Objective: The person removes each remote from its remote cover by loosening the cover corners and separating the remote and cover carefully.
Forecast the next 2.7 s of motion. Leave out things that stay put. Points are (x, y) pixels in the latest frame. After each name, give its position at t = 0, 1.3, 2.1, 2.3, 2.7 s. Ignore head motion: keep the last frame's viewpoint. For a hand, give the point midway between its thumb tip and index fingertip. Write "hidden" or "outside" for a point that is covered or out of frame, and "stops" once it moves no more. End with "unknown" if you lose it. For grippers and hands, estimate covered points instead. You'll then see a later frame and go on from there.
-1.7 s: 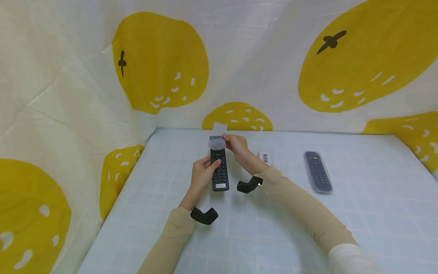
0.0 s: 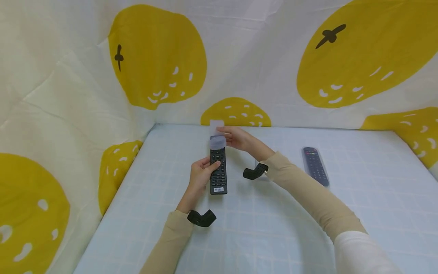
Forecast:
left hand: (217, 160) (221, 162) (214, 160) (216, 161) (220, 168)
right hand: (216, 130) (219, 129) (219, 135) (220, 137) (226, 129)

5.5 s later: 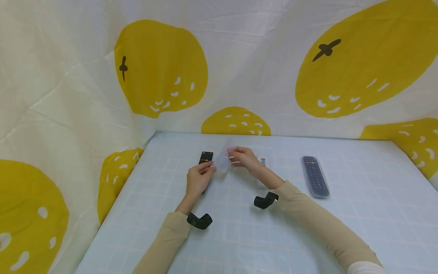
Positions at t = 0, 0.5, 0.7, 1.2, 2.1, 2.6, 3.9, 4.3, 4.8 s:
long translucent remote cover: (223, 158) (224, 161) (223, 161) (223, 162) (223, 166) (223, 171) (229, 172) stops
left hand: (214, 166) (216, 171) (215, 172) (213, 175) (213, 182) (213, 188) (194, 181) (200, 170) (244, 168)
right hand: (228, 151) (229, 148) (229, 148) (228, 147) (229, 153) (227, 158) (246, 162) (262, 164) (277, 164)

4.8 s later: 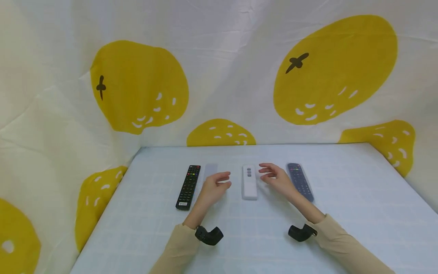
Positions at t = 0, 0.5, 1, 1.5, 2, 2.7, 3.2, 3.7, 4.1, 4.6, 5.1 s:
small white remote control: (249, 182) (249, 182) (249, 182) (250, 182) (252, 183) (252, 181) (253, 182) (251, 181) (253, 176) stops
left hand: (229, 179) (239, 174) (242, 174) (244, 176) (243, 178) (242, 178) (243, 177) (243, 177) (244, 171) (244, 166) (245, 162)
right hand: (261, 172) (261, 173) (258, 174) (257, 175) (257, 176) (255, 178) (255, 183) (253, 181) (255, 175) (254, 168) (254, 161)

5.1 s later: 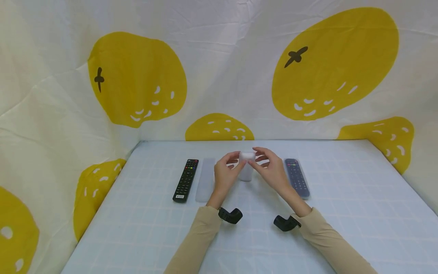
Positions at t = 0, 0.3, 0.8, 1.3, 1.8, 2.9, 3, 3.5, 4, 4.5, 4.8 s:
small white remote control: (246, 166) (246, 165) (246, 163) (246, 174) (246, 177) stops
short translucent remote cover: (246, 167) (246, 167) (246, 166) (246, 175) (246, 179) stops
left hand: (242, 157) (242, 156) (242, 154) (241, 161) (241, 166) (241, 165) stops
right hand: (251, 156) (250, 155) (250, 154) (251, 159) (250, 164) stops

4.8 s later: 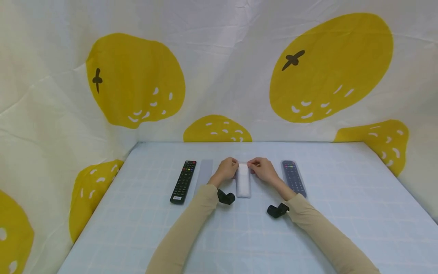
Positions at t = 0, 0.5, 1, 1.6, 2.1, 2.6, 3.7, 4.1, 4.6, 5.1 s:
small white remote control: (243, 180) (243, 179) (242, 175) (243, 171) (244, 170) (244, 169) (244, 170) stops
short translucent remote cover: (243, 180) (243, 179) (242, 175) (243, 171) (244, 170) (244, 169) (244, 170) stops
left hand: (237, 164) (238, 162) (238, 157) (237, 153) (239, 152) (239, 152) (238, 153) (239, 156) (238, 164) (237, 169)
right hand: (248, 165) (248, 163) (248, 158) (248, 153) (250, 152) (251, 151) (251, 153) (252, 157) (253, 166) (253, 169)

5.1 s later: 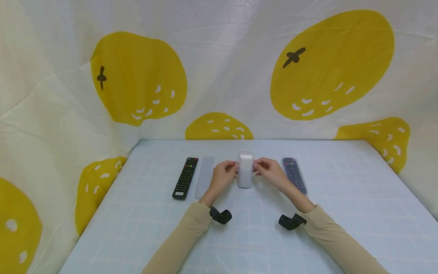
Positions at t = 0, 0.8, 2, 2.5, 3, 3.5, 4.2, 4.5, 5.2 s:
short translucent remote cover: (246, 170) (245, 172) (245, 173) (245, 174) (245, 175) (246, 176) (245, 180) stops
left hand: (238, 166) (238, 171) (238, 171) (237, 174) (238, 175) (237, 178) (237, 184) stops
right hand: (253, 166) (253, 171) (253, 175) (253, 176) (252, 177) (254, 177) (253, 182) stops

